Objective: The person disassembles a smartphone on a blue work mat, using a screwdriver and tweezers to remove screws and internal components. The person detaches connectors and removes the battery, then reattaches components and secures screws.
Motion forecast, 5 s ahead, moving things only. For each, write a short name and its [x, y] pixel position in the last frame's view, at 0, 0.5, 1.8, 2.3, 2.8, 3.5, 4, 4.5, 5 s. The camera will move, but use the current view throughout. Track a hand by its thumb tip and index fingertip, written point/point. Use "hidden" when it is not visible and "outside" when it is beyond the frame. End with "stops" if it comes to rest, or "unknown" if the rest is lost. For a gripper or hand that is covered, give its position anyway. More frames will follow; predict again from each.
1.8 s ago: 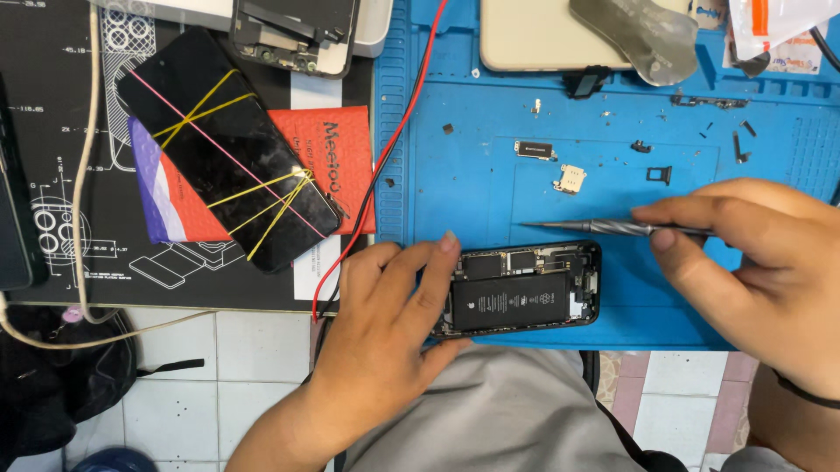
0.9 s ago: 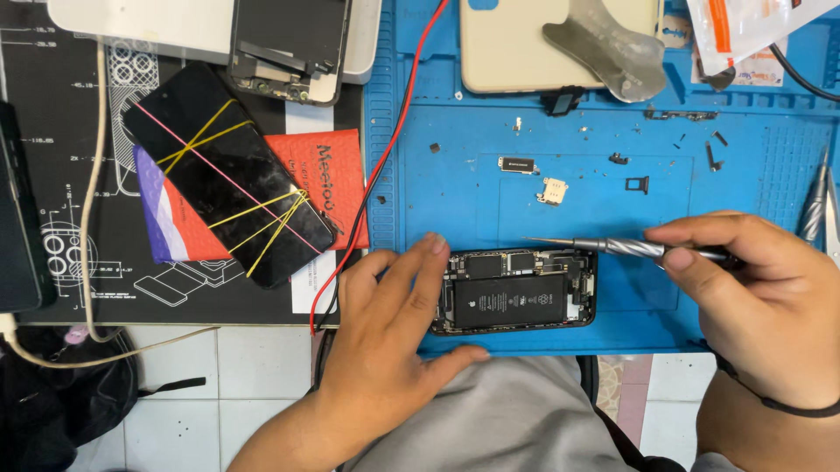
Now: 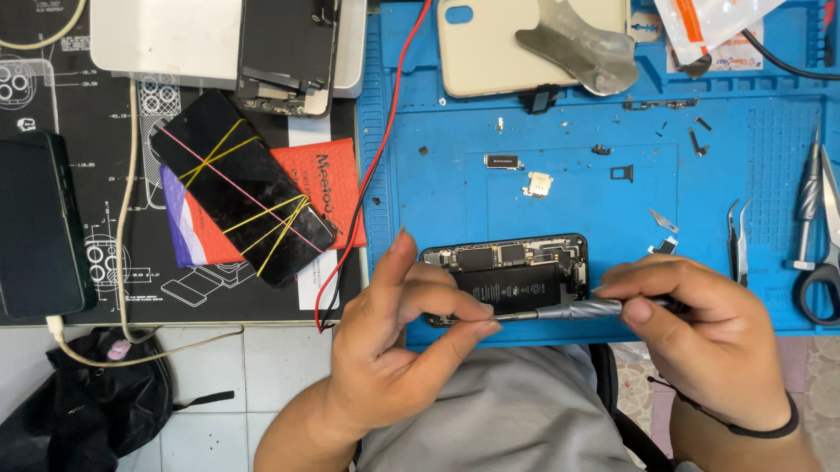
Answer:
opened smartphone with exposed battery: [505, 278] [505, 278] [522, 304] [524, 309] [521, 305] stops
silver precision screwdriver: [585, 309] [594, 318] [586, 289] [574, 286] [596, 281] [625, 274] [640, 270] [644, 262] [646, 262]
left hand: [485, 328]/[407, 224] [503, 363]/[403, 228] [536, 367]/[535, 222] [544, 378]/[534, 229] [547, 379]/[530, 222] [545, 378]/[526, 225] [542, 373]/[518, 225] stops
right hand: [634, 307]/[617, 293] [647, 307]/[625, 297] [663, 339]/[622, 307] [644, 329]/[638, 315] [638, 326]/[634, 314] [644, 287]/[653, 271] [663, 279]/[670, 260] stops

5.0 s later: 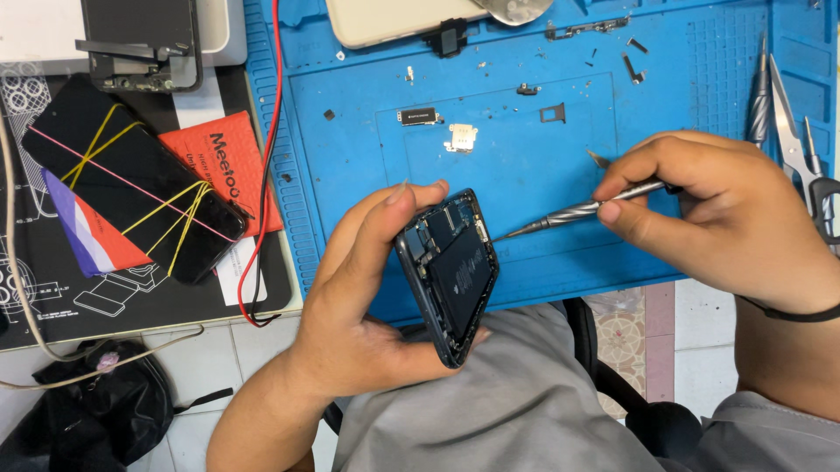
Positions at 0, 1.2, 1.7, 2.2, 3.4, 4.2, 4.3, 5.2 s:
silver precision screwdriver: [585, 208] [586, 206] [587, 206] [585, 205] [584, 207] [574, 213] [572, 213] [509, 238]
right hand: [607, 216]/[609, 197] [607, 216]/[611, 198] [608, 216]/[612, 197] [604, 213]/[609, 195] [606, 213]/[609, 197] [603, 217]/[602, 199] [603, 219]/[601, 200] [560, 254]/[562, 245]

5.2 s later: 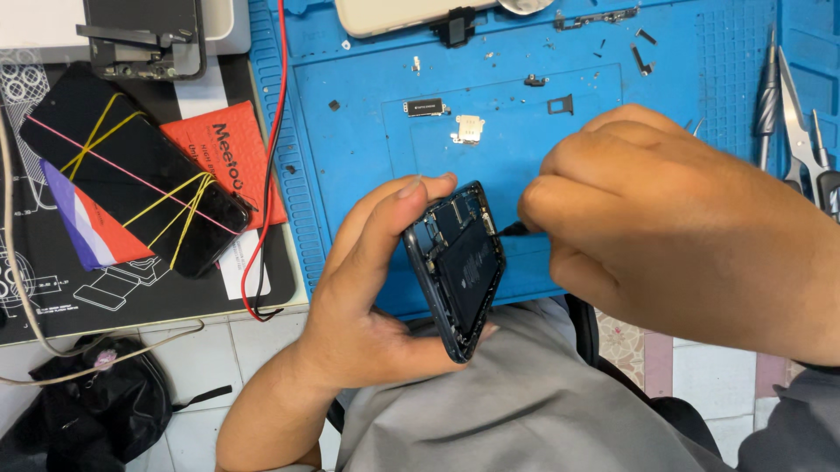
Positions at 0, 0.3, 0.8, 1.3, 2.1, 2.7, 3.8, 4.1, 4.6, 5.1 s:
opened smartphone with exposed battery: [454, 269] [455, 269] [451, 267] [450, 266] [415, 236] [419, 227] [419, 227] [419, 227] [412, 238] [469, 236]
silver precision screwdriver: [518, 228] [508, 232] [525, 223] [507, 229] [603, 210] [566, 227] [565, 268] [592, 251] [663, 201] [539, 227]
left hand: [487, 332]/[418, 185] [487, 331]/[424, 190] [484, 333]/[417, 192] [481, 332]/[413, 195] [395, 305]/[316, 205] [402, 274]/[286, 182] [458, 305]/[362, 202] [437, 320]/[344, 175] [388, 299]/[342, 155] [465, 311]/[475, 102]
right hand: [571, 244]/[574, 234] [566, 253]/[573, 242] [571, 234]/[569, 223] [562, 251]/[573, 238] [638, 210]/[639, 192] [612, 227]/[606, 211] [602, 252]/[590, 247] [646, 237]/[637, 231] [714, 193]/[715, 185] [596, 256]/[605, 240]

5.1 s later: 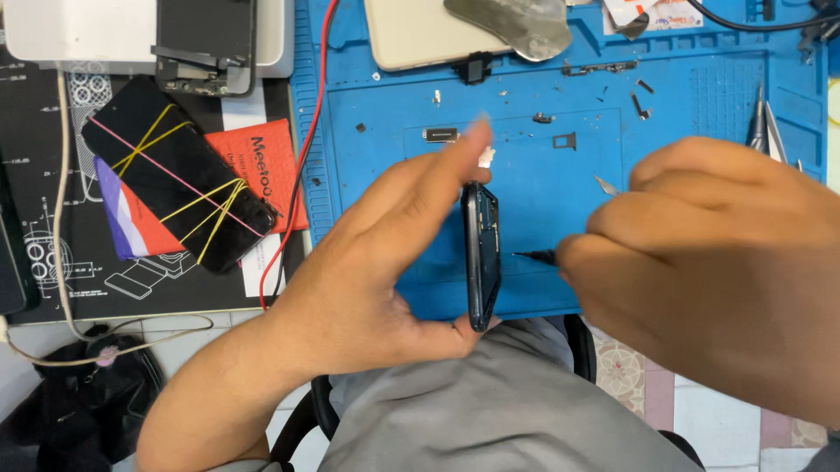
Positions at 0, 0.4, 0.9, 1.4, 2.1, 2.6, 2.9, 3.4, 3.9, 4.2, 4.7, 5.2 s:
opened smartphone with exposed battery: [482, 257] [505, 261] [505, 260] [500, 260] [497, 261] [489, 258] [480, 257] [497, 258] [497, 261] [497, 262] [500, 261] [500, 255]
silver precision screwdriver: [546, 257] hidden hidden hidden hidden [583, 239] [607, 261] [598, 263] [596, 264] stops
left hand: [473, 325]/[493, 146] [480, 334]/[564, 235] [481, 332]/[560, 241] [477, 329]/[555, 238] [473, 330]/[550, 231] [463, 340]/[531, 236] [467, 327]/[507, 216] [473, 329]/[532, 217] [475, 332]/[534, 219] [475, 329]/[535, 221] [472, 323]/[539, 222] [472, 333]/[545, 215]
right hand: [597, 287]/[605, 274] [587, 285]/[596, 282] [593, 267]/[602, 278] [587, 265]/[594, 276] [582, 276]/[603, 273] [610, 255]/[612, 231] [620, 265]/[638, 249] [610, 270]/[629, 257] [609, 270]/[625, 260] [607, 270]/[624, 258] [615, 266]/[631, 252] [608, 268]/[622, 257]

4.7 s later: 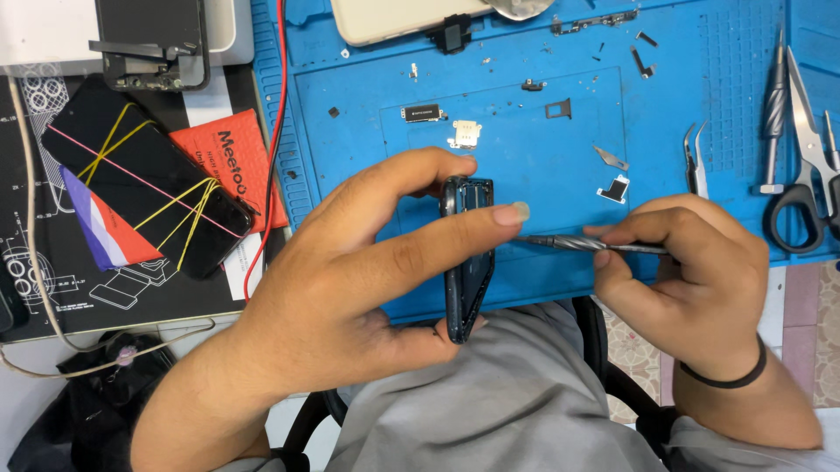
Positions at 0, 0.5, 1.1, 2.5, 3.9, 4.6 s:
opened smartphone with exposed battery: [469, 262] [469, 256] [479, 259] [478, 255] [462, 254] [449, 259]
left hand: [445, 330]/[504, 219] [446, 340]/[509, 212] [452, 325]/[538, 223] [459, 324]/[527, 218] [465, 315]/[507, 203] [472, 320]/[491, 208]
right hand: [603, 248]/[620, 233] [593, 255]/[606, 243] [566, 273]/[568, 259] [571, 268]/[553, 243] [548, 282]/[531, 250] [561, 297]/[533, 262]

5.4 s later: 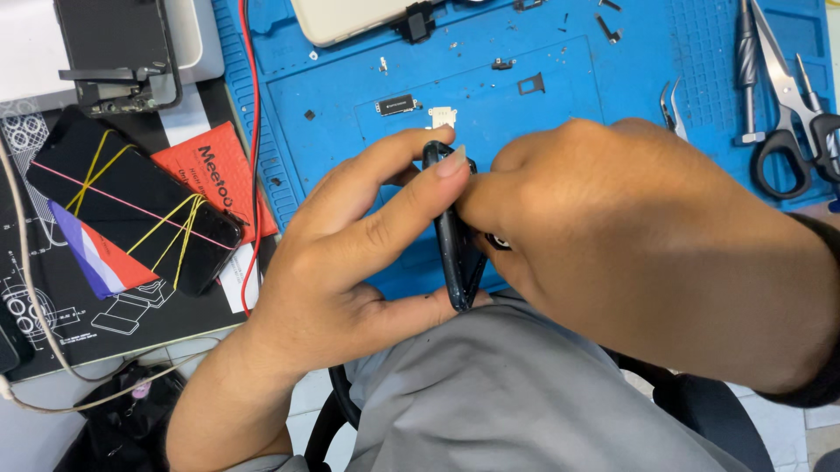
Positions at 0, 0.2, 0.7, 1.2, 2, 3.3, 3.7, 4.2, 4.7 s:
right hand: [516, 249]/[511, 229] [519, 253]/[515, 214] [530, 251]/[517, 220] [493, 236]/[487, 208] [488, 250]/[465, 220] [496, 247]/[497, 221] [487, 254]/[477, 222] [495, 257]/[492, 215] [487, 258]/[490, 219]

